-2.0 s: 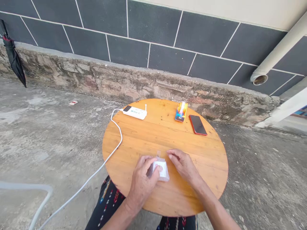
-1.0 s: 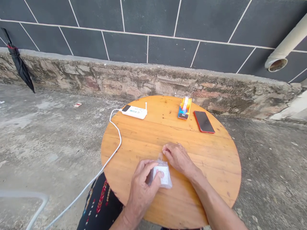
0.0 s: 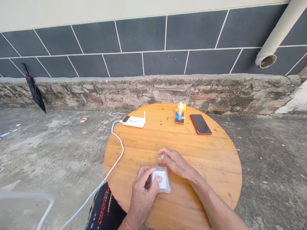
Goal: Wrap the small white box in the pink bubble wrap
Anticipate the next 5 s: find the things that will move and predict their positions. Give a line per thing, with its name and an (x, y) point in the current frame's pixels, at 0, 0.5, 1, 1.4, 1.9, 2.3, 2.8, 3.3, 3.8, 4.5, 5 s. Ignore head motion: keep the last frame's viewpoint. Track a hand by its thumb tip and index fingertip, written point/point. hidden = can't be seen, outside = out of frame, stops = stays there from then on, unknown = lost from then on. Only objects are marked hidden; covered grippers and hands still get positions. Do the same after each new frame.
right hand: (163, 157)/(159, 157) (162, 159)/(159, 157) (163, 164)/(160, 164) (163, 166)/(161, 169) (171, 187)/(156, 178) (174, 179)/(169, 158) (166, 188)/(163, 163) (167, 173)/(162, 173) (162, 168)/(161, 174) (161, 168)/(160, 174) (165, 180)/(156, 177)

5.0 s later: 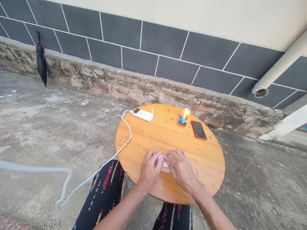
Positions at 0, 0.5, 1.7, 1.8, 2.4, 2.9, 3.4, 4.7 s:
left hand: (162, 159)/(165, 154) (161, 159)/(164, 155) (162, 159)/(164, 155) (162, 159)/(164, 155) (153, 156)/(155, 150) (159, 162)/(161, 152) (159, 165)/(163, 153) (155, 168)/(161, 152)
right hand: (171, 162)/(163, 159) (165, 170)/(167, 153) (167, 170)/(166, 157) (166, 170)/(167, 156) (166, 172)/(168, 153) (169, 164)/(173, 149) (171, 165)/(175, 149) (177, 162)/(175, 153)

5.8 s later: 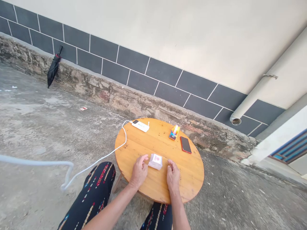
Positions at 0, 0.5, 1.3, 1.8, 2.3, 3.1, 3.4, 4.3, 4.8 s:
left hand: (143, 165)/(148, 156) (144, 164)/(147, 155) (145, 163)/(147, 155) (146, 163)/(148, 156) (150, 161)/(151, 154) (152, 161)/(153, 153) (152, 162)/(155, 154) (151, 164)/(155, 156) (152, 164)/(158, 156)
right hand: (170, 166)/(168, 161) (192, 169)/(193, 164) (175, 174)/(176, 167) (176, 177)/(177, 169) (165, 170)/(167, 161) (166, 161)/(166, 157) (158, 164)/(162, 153) (161, 153)/(160, 155) (162, 153)/(160, 155)

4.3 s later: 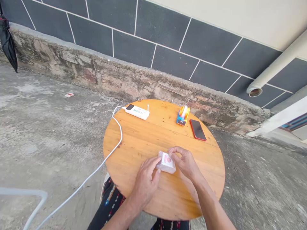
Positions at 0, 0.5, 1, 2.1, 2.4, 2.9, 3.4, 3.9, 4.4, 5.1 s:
small white box: (167, 162) (168, 163) (168, 166) (166, 175) (166, 173) (166, 174) (176, 173) stops
pink bubble wrap sheet: (167, 164) (168, 164) (168, 163) (168, 164) (168, 163) (171, 165) (173, 166) (173, 162) (174, 161) (171, 160)
left hand: (157, 170)/(163, 158) (159, 171)/(167, 160) (160, 173)/(167, 168) (161, 177)/(164, 175) (161, 176)/(167, 172) (161, 176)/(166, 172) (165, 148)/(166, 145) (169, 140)/(167, 142) (167, 142)/(164, 147) (153, 142)/(154, 140)
right hand: (171, 153)/(169, 156) (172, 153)/(170, 156) (173, 146)/(173, 152) (179, 132)/(180, 136) (181, 130)/(180, 134) (179, 149)/(181, 155) (185, 154)/(185, 159) (192, 156)/(190, 161) (192, 158)/(189, 162) (196, 156)/(191, 154)

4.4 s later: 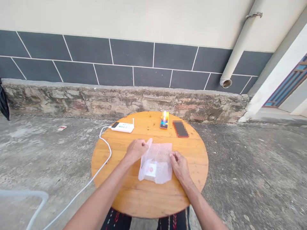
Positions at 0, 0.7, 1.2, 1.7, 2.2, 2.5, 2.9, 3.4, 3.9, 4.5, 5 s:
small white box: (151, 171) (151, 171) (151, 171) (151, 171) (151, 171) (151, 171) (151, 171) (151, 171) (150, 164) (186, 156) (188, 156)
pink bubble wrap sheet: (156, 162) (153, 161) (152, 162) (148, 169) (149, 178) (148, 177) (151, 173) stops
left hand: (147, 147)/(145, 151) (134, 149)/(135, 147) (134, 171)/(137, 173) (131, 194)/(126, 203) (131, 194)/(128, 199) (131, 175)/(132, 168) (133, 167)/(136, 158) (137, 181)/(139, 171) (134, 182)/(138, 170) stops
right hand: (171, 154)/(170, 159) (173, 151)/(171, 152) (175, 152)/(173, 151) (179, 150)/(178, 148) (173, 197)/(184, 214) (173, 173)/(173, 168) (170, 162)/(166, 154) (169, 190)/(168, 172) (156, 170)/(152, 156) (180, 164)/(179, 154) (176, 189)/(173, 179)

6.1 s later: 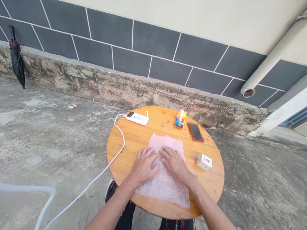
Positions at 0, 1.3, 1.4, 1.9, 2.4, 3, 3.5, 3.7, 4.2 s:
left hand: (156, 166)/(160, 157) (156, 165)/(159, 156) (157, 165)/(161, 157) (146, 164)/(147, 156) (159, 181)/(162, 169) (161, 185)/(162, 170) (160, 186)/(162, 170) (160, 186)/(162, 170) (167, 202)/(168, 184)
right hand: (166, 158)/(161, 151) (173, 169)/(173, 157) (173, 169)/(173, 158) (173, 169)/(173, 157) (173, 169)/(173, 157) (173, 169)/(173, 157) (172, 187)/(169, 173) (185, 195)/(181, 183) (197, 213)/(192, 205)

